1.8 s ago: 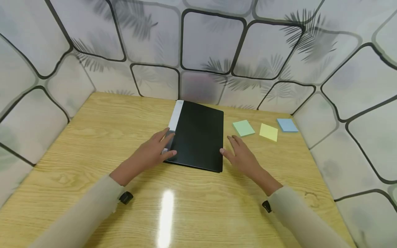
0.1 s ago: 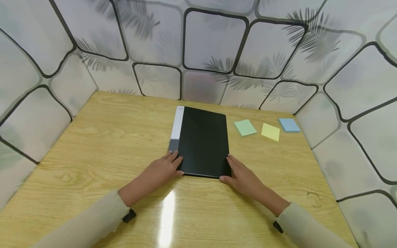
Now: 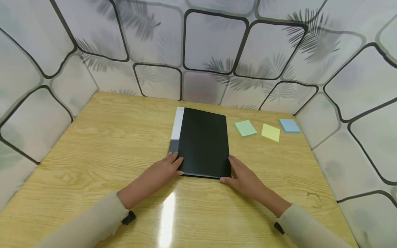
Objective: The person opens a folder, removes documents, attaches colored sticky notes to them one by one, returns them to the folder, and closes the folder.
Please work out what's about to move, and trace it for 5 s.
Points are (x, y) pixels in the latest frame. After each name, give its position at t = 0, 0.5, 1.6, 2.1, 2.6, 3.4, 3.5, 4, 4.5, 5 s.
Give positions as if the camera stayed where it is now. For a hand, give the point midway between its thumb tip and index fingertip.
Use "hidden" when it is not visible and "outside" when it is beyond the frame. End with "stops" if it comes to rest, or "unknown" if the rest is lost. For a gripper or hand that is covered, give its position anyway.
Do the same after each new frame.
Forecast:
black clip folder: (200, 143) (202, 143) (171, 135) (166, 136) (165, 137) (165, 137) (165, 137) (163, 124) stops
left hand: (182, 166) (176, 168) (157, 159) (132, 154) (115, 154) (134, 157) (141, 156) (175, 139) stops

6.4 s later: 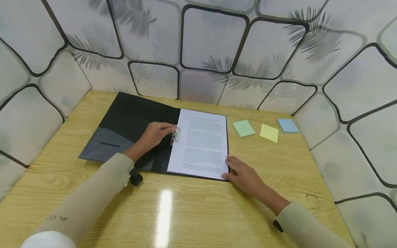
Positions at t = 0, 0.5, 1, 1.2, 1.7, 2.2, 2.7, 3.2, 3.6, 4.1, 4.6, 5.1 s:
black clip folder: (160, 141) (161, 139) (162, 139) (162, 139) (161, 121) (160, 130) (155, 128) (136, 125) (122, 120) (121, 126) stops
left hand: (176, 128) (178, 116) (176, 115) (176, 118) (173, 131) (172, 141) (164, 140) (147, 138) (132, 133) (101, 128) (41, 146) (48, 146)

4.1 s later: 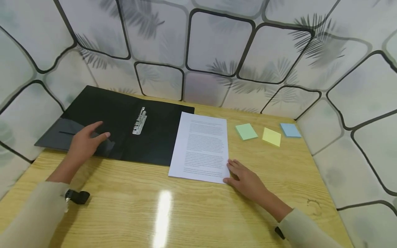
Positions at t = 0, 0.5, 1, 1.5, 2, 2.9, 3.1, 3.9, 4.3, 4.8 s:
black clip folder: (125, 125) (125, 126) (125, 126) (121, 124) (104, 118) (104, 118) (105, 118) (95, 113) stops
left hand: (106, 127) (47, 143) (54, 143) (50, 128) (24, 112) (35, 115) (41, 115) (27, 113) (42, 114) (167, 146)

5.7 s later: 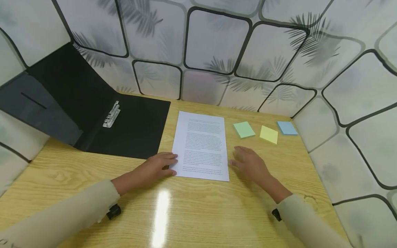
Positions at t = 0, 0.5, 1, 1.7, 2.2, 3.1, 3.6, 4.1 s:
green sticky note pad: (244, 130) (244, 130) (243, 129) (241, 131) (224, 137) (198, 151) (197, 154) (197, 155)
right hand: (232, 154) (247, 133) (245, 134) (246, 134) (229, 141) (203, 160) (202, 162) (201, 164)

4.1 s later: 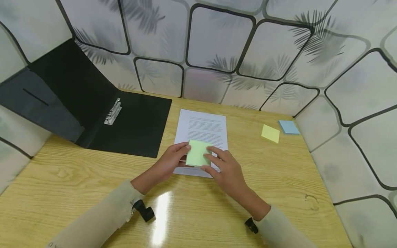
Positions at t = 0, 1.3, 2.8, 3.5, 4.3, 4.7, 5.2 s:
green sticky note pad: (198, 154) (198, 163) (157, 173) (130, 174) (123, 167) stops
single green sticky note: hidden (201, 158) (215, 149) (213, 150) (205, 154) (203, 151) (200, 155)
left hand: (194, 145) (198, 151) (155, 162) (126, 164) (188, 152) (196, 148) (193, 144)
right hand: (203, 163) (207, 159) (221, 148) (218, 149) (211, 154) (206, 158) (211, 149)

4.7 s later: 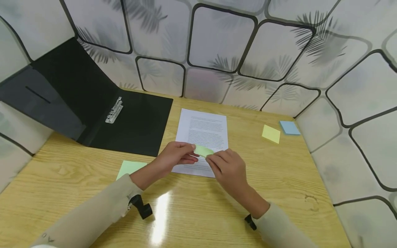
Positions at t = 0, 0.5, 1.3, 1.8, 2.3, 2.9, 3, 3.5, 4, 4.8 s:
single green sticky note: (203, 151) (200, 155) (192, 152) (190, 152) (190, 153) (194, 153) stops
yellow sticky note pad: (271, 134) (271, 134) (271, 134) (271, 134) (271, 134) (271, 134) (271, 134) (269, 133) (268, 132) (255, 134)
left hand: (196, 148) (194, 143) (186, 142) (184, 143) (186, 143) (182, 142) stops
right hand: (206, 158) (212, 149) (202, 146) (202, 146) (199, 146) (206, 145) (207, 144) (256, 127) (268, 132) (256, 134)

